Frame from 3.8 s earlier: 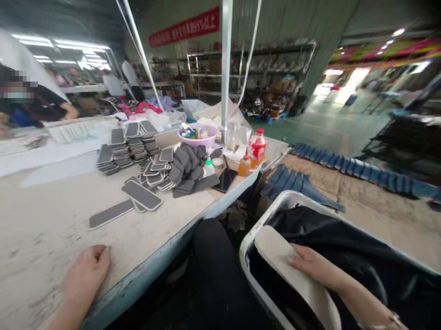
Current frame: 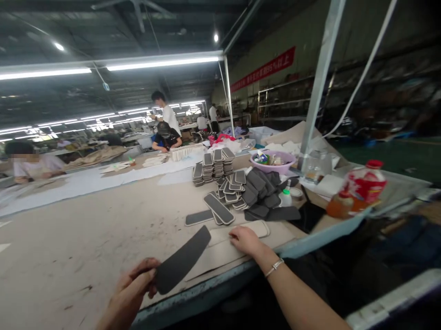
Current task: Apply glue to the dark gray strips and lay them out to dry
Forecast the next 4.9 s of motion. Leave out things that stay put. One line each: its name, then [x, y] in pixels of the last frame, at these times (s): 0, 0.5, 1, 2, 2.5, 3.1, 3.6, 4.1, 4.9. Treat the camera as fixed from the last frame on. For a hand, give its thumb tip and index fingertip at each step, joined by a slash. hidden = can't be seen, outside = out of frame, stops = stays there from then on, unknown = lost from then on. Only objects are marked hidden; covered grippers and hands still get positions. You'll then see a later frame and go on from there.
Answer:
dark gray strip: [183, 260] [207, 255] [212, 255] [214, 258] [214, 258] [214, 258] [214, 259] [212, 259] [210, 260]
left hand: [155, 271]/[158, 268] [178, 262]/[179, 261] [180, 259]/[179, 260] [186, 266]/[179, 266] [186, 266]/[180, 266] [186, 265]/[180, 266] [184, 266]/[181, 263] [184, 267]/[181, 263] [183, 266]/[186, 258]
right hand: [233, 240]/[230, 239] [236, 236]/[230, 235] [242, 243]/[243, 245] [242, 245]/[243, 247] [242, 244]/[243, 244] [242, 243]/[243, 242] [243, 243]/[244, 241] [238, 239]/[241, 233] [227, 272]/[231, 245]

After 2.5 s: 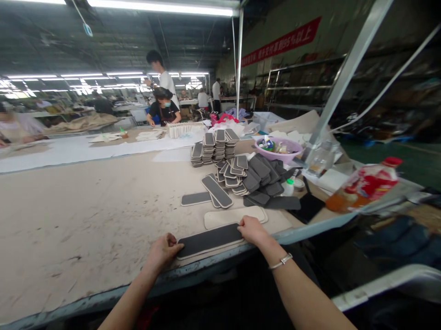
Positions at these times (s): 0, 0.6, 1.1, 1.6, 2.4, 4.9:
dark gray strip: [209, 239] [209, 239] [210, 240] [208, 240] [205, 241] [186, 240]
beige backing strip: [210, 244] [210, 244] [210, 244] [210, 244] [210, 244] [186, 242]
left hand: [181, 244]/[174, 244] [181, 244]/[174, 244] [178, 245]/[176, 241] [178, 245]/[176, 241] [178, 245]/[180, 237] unknown
right hand: [239, 228]/[240, 228] [239, 228]/[240, 226] [240, 228]/[241, 226] [237, 224]/[239, 218] [223, 254]/[229, 229] [212, 247]/[210, 248]

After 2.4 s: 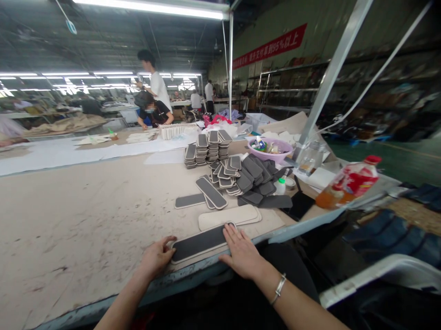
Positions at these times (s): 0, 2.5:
dark gray strip: [201, 243] [181, 244]
beige backing strip: [201, 245] [180, 245]
right hand: [219, 256]/[224, 230] [206, 249]/[205, 250]

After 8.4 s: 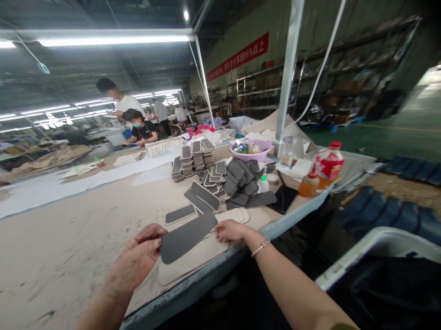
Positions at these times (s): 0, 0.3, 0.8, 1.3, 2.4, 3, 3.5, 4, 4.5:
dark gray strip: [188, 237] [192, 237] [193, 255] stops
left hand: [159, 242]/[160, 233] [160, 248]/[160, 239] [160, 257]/[158, 254] [163, 265]/[162, 262] [163, 263]/[164, 263] [164, 263]/[164, 262] [161, 266]/[161, 260] [162, 274]/[165, 262] [163, 273]/[171, 263]
right hand: [219, 240]/[216, 235] [221, 225]/[217, 224] [221, 231]/[223, 233] [223, 237]/[227, 240] [222, 236]/[227, 239] [222, 237]/[227, 239] [222, 237]/[227, 240] [223, 237]/[227, 240] [222, 232]/[230, 231]

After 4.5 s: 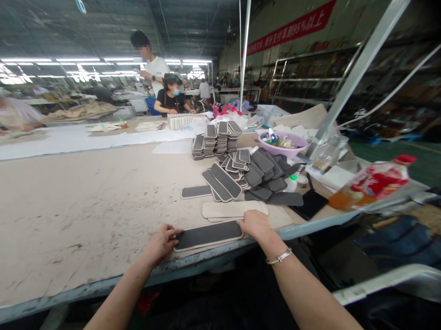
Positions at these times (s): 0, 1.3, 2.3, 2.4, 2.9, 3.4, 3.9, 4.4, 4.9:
dark gray strip: [208, 235] [207, 237] [192, 218] [193, 219] [193, 220] [184, 231] [189, 227] [190, 227] [195, 222]
beige backing strip: [208, 237] [208, 237] [192, 219] [194, 219] [194, 220] [185, 231] [189, 228] [190, 228] [194, 223]
left hand: [176, 241]/[183, 233] [174, 242]/[179, 232] [188, 201]/[192, 199] [186, 197]/[187, 195] [197, 209]/[196, 205] [162, 200]/[158, 196] [185, 208]/[185, 206] [173, 202]/[179, 201] [191, 204]/[196, 203]
right hand: [240, 219]/[246, 220] [226, 243]/[237, 223] [204, 220]/[208, 226] [204, 220]/[209, 226] [204, 224]/[207, 230] [202, 239]/[206, 244] [203, 233]/[204, 237] [204, 232]/[206, 238] [228, 197]/[229, 187]

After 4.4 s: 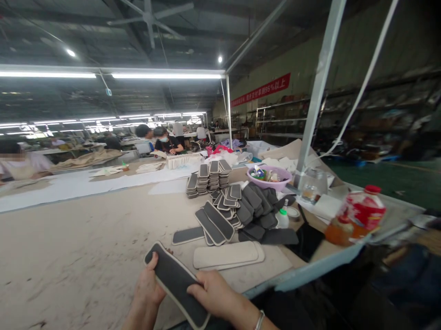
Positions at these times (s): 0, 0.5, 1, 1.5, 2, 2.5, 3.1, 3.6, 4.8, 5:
dark gray strip: [219, 220] [219, 220] [210, 223] [182, 267] [181, 274] [184, 276] [183, 274] [181, 272] hidden hidden
beige backing strip: [219, 221] [219, 221] [210, 224] [182, 268] [182, 275] [184, 277] [183, 275] [181, 273] hidden hidden
dark gray strip: [177, 283] [184, 276] [184, 280] [184, 304] hidden hidden hidden hidden hidden hidden
beige backing strip: [177, 284] [184, 277] [185, 281] [185, 306] hidden hidden hidden hidden hidden hidden
gray pad with beige border: [209, 226] [209, 226] [209, 226] [209, 226] [209, 226] [202, 221] [189, 235] [188, 232] [180, 273] [179, 271]
gray pad with beige border: [188, 236] [188, 236] [188, 236] [188, 236] [188, 236] [188, 236] [188, 236] [187, 228] [185, 271] [186, 268]
left hand: [161, 252]/[167, 250] [180, 252]/[187, 251] [172, 251]/[185, 251] [162, 250]/[178, 247] [169, 252]/[180, 251] [172, 252]/[183, 251] [170, 252]/[180, 252] [169, 251]/[179, 249] [173, 254]/[180, 249] [174, 254]/[181, 250]
right hand: [191, 290]/[194, 297] [218, 242]/[219, 230] [215, 229]/[218, 219] [189, 284]/[195, 265] [197, 266]/[202, 252] [200, 239]/[208, 220] [196, 246]/[195, 224] [198, 244]/[197, 225] [185, 246]/[190, 237] [211, 203]/[221, 195]

